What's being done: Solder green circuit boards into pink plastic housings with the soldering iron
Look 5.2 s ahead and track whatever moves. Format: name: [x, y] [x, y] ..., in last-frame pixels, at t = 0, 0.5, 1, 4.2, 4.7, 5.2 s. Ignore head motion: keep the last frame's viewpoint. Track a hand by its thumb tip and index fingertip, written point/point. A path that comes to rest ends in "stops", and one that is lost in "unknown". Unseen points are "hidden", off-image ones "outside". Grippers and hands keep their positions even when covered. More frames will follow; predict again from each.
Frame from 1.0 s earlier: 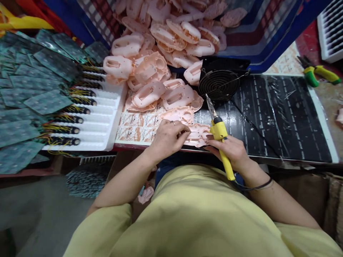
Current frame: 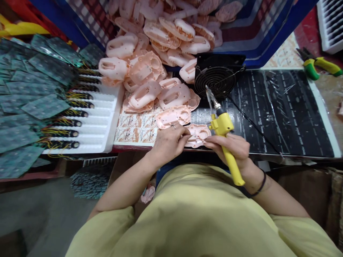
yellow soldering iron: [223, 126] [242, 147] [231, 142] hidden [208, 127] [231, 114]
green circuit board with brown back: [19, 161] [19, 161] [19, 161] [8, 167] [64, 164] [180, 138]
left hand: [187, 135]/[188, 137] [187, 133]/[187, 136] [188, 133]/[188, 136] [76, 144]/[70, 153] [23, 140]/[44, 147] [151, 113]/[157, 125]
right hand: [208, 145]/[205, 139] [245, 153]/[253, 141] [234, 152]/[242, 151] unknown

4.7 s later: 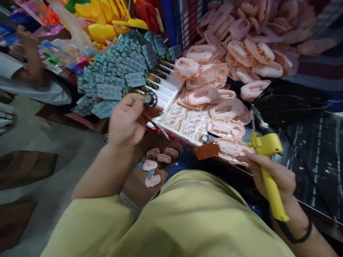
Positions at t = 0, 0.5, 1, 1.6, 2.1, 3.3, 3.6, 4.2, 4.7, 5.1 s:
yellow soldering iron: [267, 146] [302, 143] [319, 157] [287, 158] [318, 130] [279, 133] [305, 155] [267, 152] [275, 153] [275, 147]
green circuit board with brown back: hidden [249, 142] [258, 149] [258, 153] [251, 158] [208, 138] [207, 139] [209, 139] [210, 139] [212, 139]
left hand: [146, 96]/[144, 105] [228, 112]/[219, 123] [237, 133]/[236, 126] [261, 133]/[244, 132] [256, 146]/[254, 148] [226, 132]/[223, 132] [225, 131]/[223, 132] [225, 130]/[222, 132] [225, 130]/[221, 131] [224, 127]/[222, 127]
right hand: [247, 160]/[244, 157] [241, 155]/[264, 148] [276, 166]/[272, 164] [249, 167]/[258, 166] [260, 147]/[281, 144] [255, 148]/[255, 141] [301, 171]/[329, 151] [262, 162]/[276, 164] [269, 166]/[282, 163] [273, 158]/[286, 156]

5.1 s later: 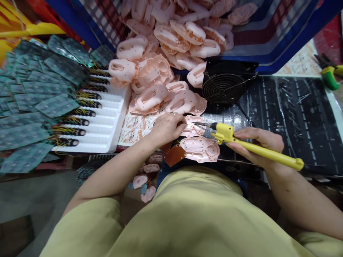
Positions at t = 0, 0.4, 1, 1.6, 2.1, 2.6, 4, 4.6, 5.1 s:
yellow soldering iron: [225, 133] [222, 132] [240, 127] [272, 141] [264, 142] [295, 140] [233, 131] [220, 137] [222, 138]
pink plastic housing: [200, 149] [200, 149] [200, 149] [193, 156] hidden hidden hidden hidden hidden
pink plastic housing: [190, 126] [190, 126] [190, 126] [175, 128] hidden hidden hidden hidden hidden
green circuit board with brown back: [174, 156] [174, 156] [174, 156] [167, 168] hidden hidden hidden hidden hidden
green circuit board with brown back: [166, 147] [166, 147] [165, 146] [160, 136] hidden hidden hidden hidden hidden
pink plastic housing: [181, 102] [181, 102] [181, 102] [181, 102] [181, 102] [195, 133] [193, 145] [193, 145] [193, 142]
pink plastic housing: [197, 106] [197, 106] [197, 106] [197, 106] [197, 106] [209, 139] [193, 119] stops
green circuit board with brown back: hidden hidden hidden hidden hidden hidden hidden [84, 104] [154, 132]
left hand: [184, 124]/[183, 124] [183, 124]/[183, 125] [183, 124]/[183, 125] [199, 161]/[203, 144] [158, 154]/[161, 144] [199, 142]/[197, 121] [91, 90]/[92, 92] [68, 76]/[76, 81] [186, 138]/[188, 139]
right hand: [226, 144]/[234, 139] [225, 143]/[230, 139] [237, 140]/[250, 128] [270, 151]/[296, 143] [261, 157]/[291, 147] [248, 156]/[262, 148] [218, 142]/[217, 137] [208, 151]/[205, 145] [208, 153]/[209, 148]

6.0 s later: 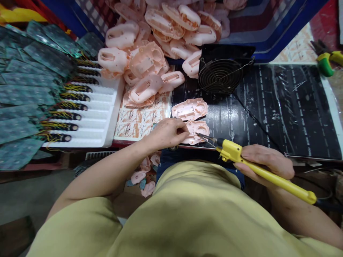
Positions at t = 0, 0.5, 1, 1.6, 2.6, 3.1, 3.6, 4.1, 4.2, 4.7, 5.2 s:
yellow soldering iron: [232, 151] [228, 150] [239, 150] [235, 139] [244, 134] [240, 129] [236, 125] [233, 121] [233, 121] [242, 131] [245, 133]
green circuit board with brown back: [154, 128] [155, 127] [155, 128] [154, 127] [156, 129] [157, 129] [164, 133] stops
green circuit board with brown back: [90, 43] [90, 43] [90, 43] [90, 43] [90, 43] [90, 43] [90, 43] [55, 38] [70, 64] [150, 141] [136, 137]
left hand: [186, 133]/[185, 136] [186, 133]/[186, 136] [185, 133]/[185, 136] [185, 132]/[186, 135] [185, 130]/[186, 131] [188, 133]/[188, 131] [91, 61]/[93, 64] [78, 54]/[84, 62] [80, 58]/[83, 62] [170, 122]/[162, 121] [167, 116]/[170, 113]
right hand: [233, 163]/[242, 159] [231, 161]/[238, 161] [239, 159]/[247, 158] [238, 149]/[247, 145] [243, 145]/[254, 140] unknown

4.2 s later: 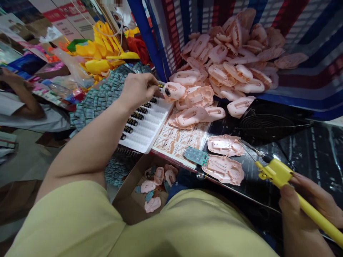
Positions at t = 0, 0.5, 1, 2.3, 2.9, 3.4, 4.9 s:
yellow soldering iron: [279, 173] [295, 193] [299, 197] [275, 176] [282, 181] [284, 167] [279, 182]
pink plastic housing: [226, 146] [226, 146] [226, 146] [234, 148] [234, 149] [234, 148] [237, 152]
green circuit board with brown back: [155, 91] [196, 167] [181, 157] hidden hidden hidden hidden
left hand: [162, 89]/[161, 91] [220, 158]/[206, 150] [213, 148]/[213, 145] [226, 147]/[224, 148] [226, 147]/[225, 148] [227, 148]/[224, 148] [233, 145]/[228, 146]
right hand: [277, 178]/[299, 176] [292, 204]/[327, 204] [294, 207]/[323, 204] [274, 188]/[288, 191] [282, 193]/[297, 194] [264, 187]/[268, 172] [277, 195]/[291, 198]

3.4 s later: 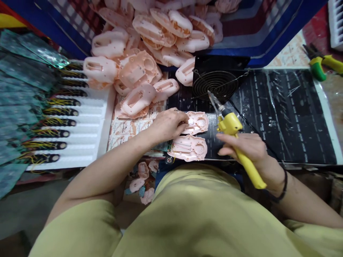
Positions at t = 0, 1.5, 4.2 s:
yellow soldering iron: [230, 126] [231, 140] [214, 142]
pink plastic housing: [166, 89] [166, 89] [191, 153]
pink plastic housing: [138, 99] [138, 99] [166, 104]
pink plastic housing: [132, 111] [132, 111] [162, 92]
left hand: [187, 125]/[186, 126] [191, 119]/[189, 122] [162, 103]/[148, 82]
right hand: [220, 150]/[219, 137] [231, 152]/[240, 151] [204, 162]/[201, 156]

